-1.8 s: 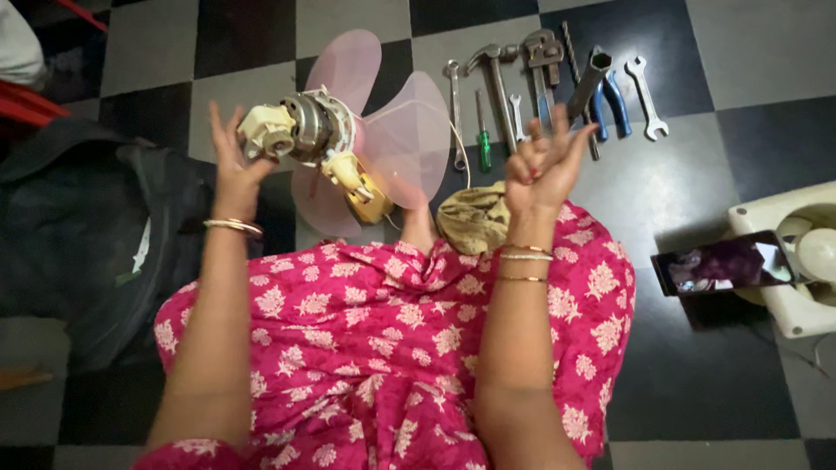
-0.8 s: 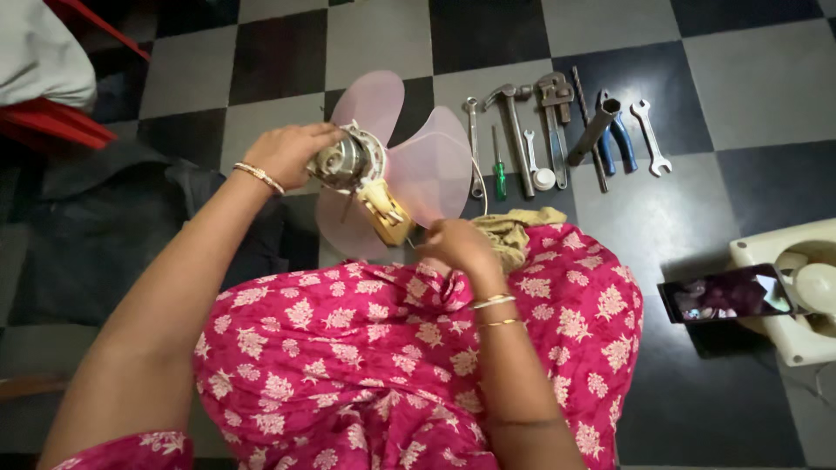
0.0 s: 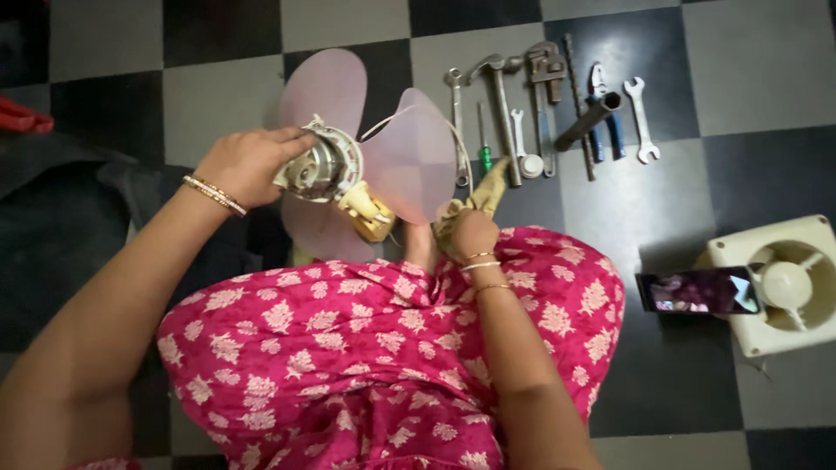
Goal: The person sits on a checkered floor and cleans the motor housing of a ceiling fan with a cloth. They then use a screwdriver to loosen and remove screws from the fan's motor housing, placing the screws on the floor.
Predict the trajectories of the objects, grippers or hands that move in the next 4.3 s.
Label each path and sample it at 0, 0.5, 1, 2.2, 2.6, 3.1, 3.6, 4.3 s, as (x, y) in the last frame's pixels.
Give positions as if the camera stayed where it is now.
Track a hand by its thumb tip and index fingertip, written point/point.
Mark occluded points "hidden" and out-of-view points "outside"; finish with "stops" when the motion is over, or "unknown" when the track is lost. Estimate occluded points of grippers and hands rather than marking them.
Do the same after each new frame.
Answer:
fan motor with pink blades: (327, 164) (312, 169) (318, 176) (321, 166) (317, 167) (326, 173) (314, 166) (309, 174)
yellowish cleaning cloth: (470, 209) (318, 119) (263, 140) hidden (385, 207) (213, 194) (310, 143) (300, 193)
left hand: (274, 180)/(312, 140) (293, 221)/(284, 136) (295, 205)/(267, 145) (292, 202)/(277, 138) (287, 213)/(245, 163) (289, 222)/(269, 193) (257, 183)/(295, 169) (256, 192)/(288, 180)
right hand: (463, 221)/(467, 223) (355, 167)/(377, 140) (330, 187)/(319, 156) (456, 271)/(465, 266) (419, 181)/(422, 172) (249, 208)/(262, 173) (339, 159)/(357, 146) (326, 237)/(341, 199)

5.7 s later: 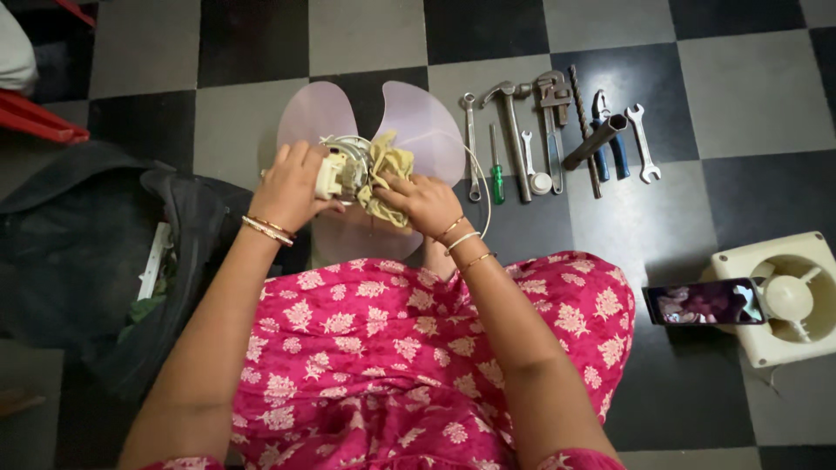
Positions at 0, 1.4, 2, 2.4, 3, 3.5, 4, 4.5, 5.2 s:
yellowish cleaning cloth: (387, 178) (318, 162) (371, 220) (337, 158) (366, 160) (345, 188) (382, 213) (377, 242) (362, 240)
left hand: (342, 212)/(325, 154) (336, 206)/(317, 169) (346, 206)/(324, 165) (345, 206)/(318, 176) (325, 196)/(320, 171) (338, 204)/(321, 169) (342, 236)/(301, 156) (361, 229)/(384, 223) (359, 241)/(353, 222)
right hand: (398, 204)/(377, 192) (327, 167)/(329, 152) (376, 245)/(362, 224) (341, 152)/(347, 113) (336, 212)/(338, 196) (375, 168)/(370, 149) (400, 214)/(395, 198) (376, 245)/(371, 232) (407, 241)/(399, 245)

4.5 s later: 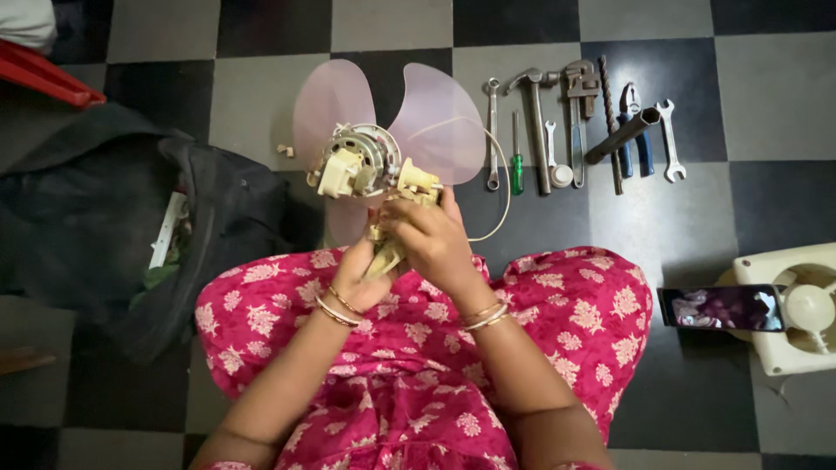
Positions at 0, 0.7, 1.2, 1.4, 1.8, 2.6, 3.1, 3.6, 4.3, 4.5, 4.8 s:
yellowish cleaning cloth: (392, 232) (376, 230) (392, 234) (385, 234) (387, 265) (368, 246) (355, 161) (361, 226) (331, 199) (393, 218) (352, 181)
left hand: (375, 217)/(398, 213) (374, 231)/(368, 211) (396, 235)/(379, 213) (397, 245)/(359, 214) (374, 253)/(383, 242) (352, 254)/(344, 216) (351, 212)/(334, 138) (341, 199)/(348, 163) (345, 188)/(343, 162) (329, 197)/(344, 161) (334, 195)/(345, 161)
right hand: (393, 236)/(389, 223) (421, 233)/(412, 236) (410, 247)/(408, 221) (405, 247)/(406, 222) (397, 270)/(388, 252) (379, 270)/(370, 224) (363, 188)/(361, 148) (365, 239)/(367, 213) (329, 226)/(340, 192) (389, 228)/(390, 195) (374, 206)/(359, 173)

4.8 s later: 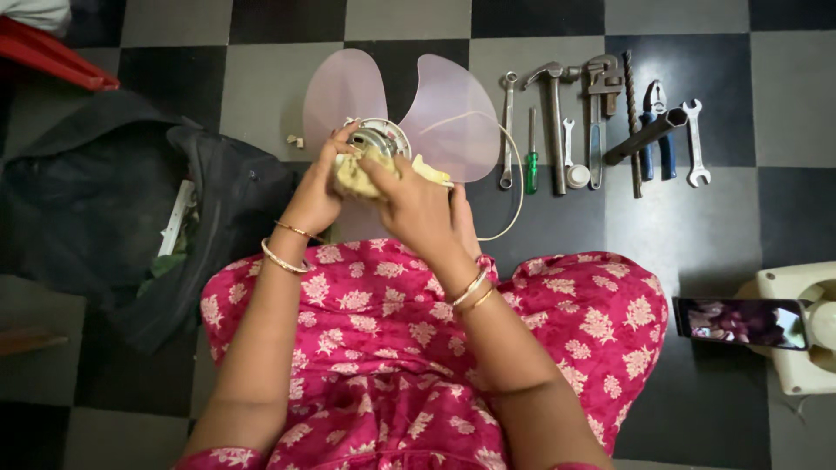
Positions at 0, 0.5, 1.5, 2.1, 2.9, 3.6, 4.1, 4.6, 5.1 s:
yellowish cleaning cloth: (362, 174) (372, 214) (398, 176) (386, 182) (364, 219) (383, 157) (347, 122) (395, 163) (350, 115)
right hand: (384, 200)/(369, 166) (393, 223)/(390, 201) (381, 193)/(380, 162) (397, 199)/(384, 178) (366, 225)/(365, 210) (396, 177)/(382, 154) (358, 123)/(345, 110) (386, 188)/(394, 160) (360, 125)/(337, 109)

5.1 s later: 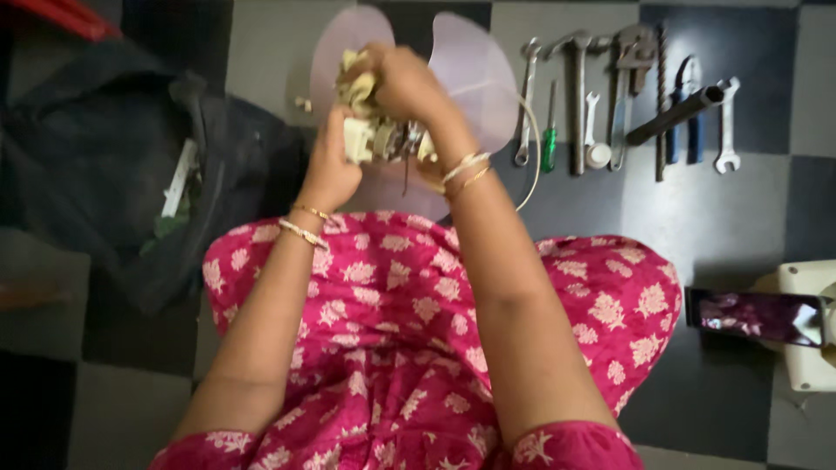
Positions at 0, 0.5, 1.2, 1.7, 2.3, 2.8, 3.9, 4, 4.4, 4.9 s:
yellowish cleaning cloth: (357, 81) (418, 145) (435, 138) (437, 144) (444, 123) (473, 156) (453, 143) (455, 146) (438, 135) (469, 178)
right hand: (367, 92)/(344, 74) (399, 168)/(407, 134) (438, 160)/(429, 134) (439, 171)/(437, 128) (449, 135)/(446, 109) (472, 157)/(469, 142) (448, 143)/(446, 130) (457, 149)/(452, 132) (424, 170)/(414, 144) (467, 186)/(473, 165)

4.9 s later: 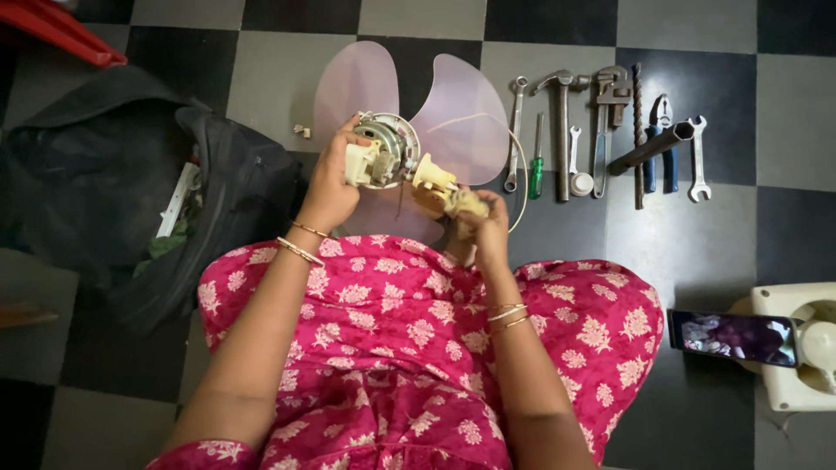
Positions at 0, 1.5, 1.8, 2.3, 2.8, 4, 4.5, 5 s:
yellowish cleaning cloth: (466, 205) (444, 157) (445, 151) (454, 170) (441, 144) (490, 128) (487, 154) (457, 201)
left hand: (348, 182)/(363, 145) (349, 180)/(364, 141) (350, 181)/(364, 144) (350, 181)/(361, 144) (348, 180)/(364, 143) (354, 177)/(365, 137) (371, 173)/(362, 137) (373, 160)/(360, 126)
right hand: (464, 213)/(470, 193) (452, 169)/(455, 149) (446, 156)/(445, 146) (457, 177)/(460, 165) (446, 151)/(440, 129) (496, 145)/(500, 116) (493, 169)/(498, 139) (455, 217)/(452, 186)

